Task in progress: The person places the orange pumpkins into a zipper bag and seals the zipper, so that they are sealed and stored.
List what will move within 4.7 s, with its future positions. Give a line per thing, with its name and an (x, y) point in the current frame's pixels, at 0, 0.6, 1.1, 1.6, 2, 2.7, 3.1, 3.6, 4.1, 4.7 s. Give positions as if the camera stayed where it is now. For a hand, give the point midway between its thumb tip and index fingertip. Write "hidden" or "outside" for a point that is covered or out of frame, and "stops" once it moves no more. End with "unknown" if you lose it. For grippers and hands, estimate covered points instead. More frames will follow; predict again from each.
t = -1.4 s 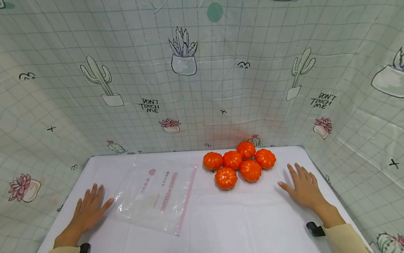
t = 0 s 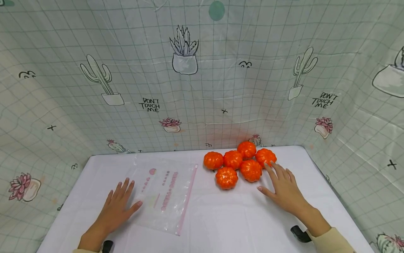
left hand: (141, 191) (157, 196) (169, 201) (181, 207) (188, 214) (189, 216) (186, 215) (180, 210) (180, 206) (179, 205)
right hand: (262, 175) (252, 178) (244, 180) (234, 182) (231, 182) (228, 182) stops

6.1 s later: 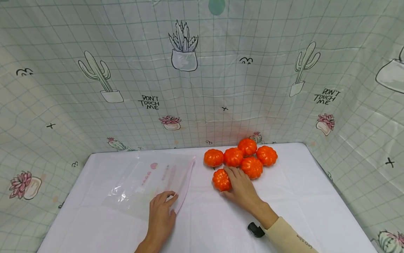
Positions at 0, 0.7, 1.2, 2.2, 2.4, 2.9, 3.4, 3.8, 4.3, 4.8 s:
small orange pumpkin: (223, 180) (216, 184) (202, 190) (182, 194) (181, 195) (178, 196) (176, 197) (173, 196) (171, 196) (169, 196)
right hand: (224, 179) (217, 184) (205, 190) (184, 193) (182, 194) stops

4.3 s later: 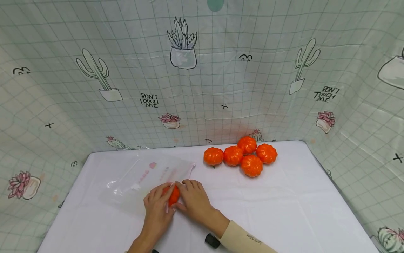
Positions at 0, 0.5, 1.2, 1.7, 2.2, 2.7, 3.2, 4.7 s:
right hand: (177, 192) (180, 193) (183, 193) (194, 190) (204, 187) (209, 182) (232, 168) (249, 166)

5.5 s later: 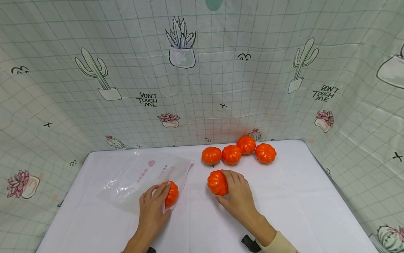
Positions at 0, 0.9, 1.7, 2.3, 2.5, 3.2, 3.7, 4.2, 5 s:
small orange pumpkin: (168, 194) (165, 192) (153, 188) (152, 187) (150, 186) (144, 184) (141, 184) stops
small orange pumpkin: (218, 183) (185, 192) (174, 194) (174, 194) (171, 193) (166, 191) stops
right hand: (220, 182) (187, 192) (175, 192) (178, 192) (176, 191) (174, 191) (188, 187) (215, 175) (253, 160)

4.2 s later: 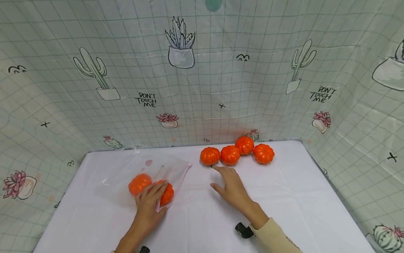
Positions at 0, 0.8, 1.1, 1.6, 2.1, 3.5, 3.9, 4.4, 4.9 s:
small orange pumpkin: (140, 185) (140, 185) (140, 185) (140, 185) (140, 185) (140, 185) (140, 185) (137, 181) (133, 178)
small orange pumpkin: (163, 193) (163, 193) (163, 193) (163, 193) (163, 193) (163, 193) (163, 193) (158, 189) (147, 189)
small orange pumpkin: (264, 154) (264, 154) (264, 154) (263, 154) (263, 152) (215, 182) (190, 190) (175, 191) (170, 193)
right hand: (214, 175) (252, 160) (259, 158) (263, 154) (264, 153) (216, 182) (192, 190) (177, 191) (172, 191)

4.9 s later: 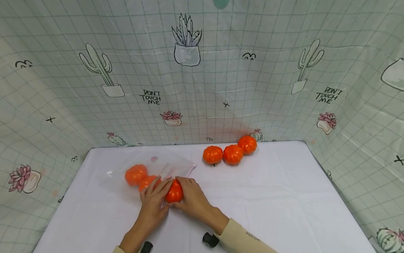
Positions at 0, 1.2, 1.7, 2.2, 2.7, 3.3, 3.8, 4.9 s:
small orange pumpkin: (150, 186) (142, 184) stops
right hand: (175, 189) (174, 189) (183, 185) (210, 173) (228, 163) (234, 156) (234, 155) (236, 158)

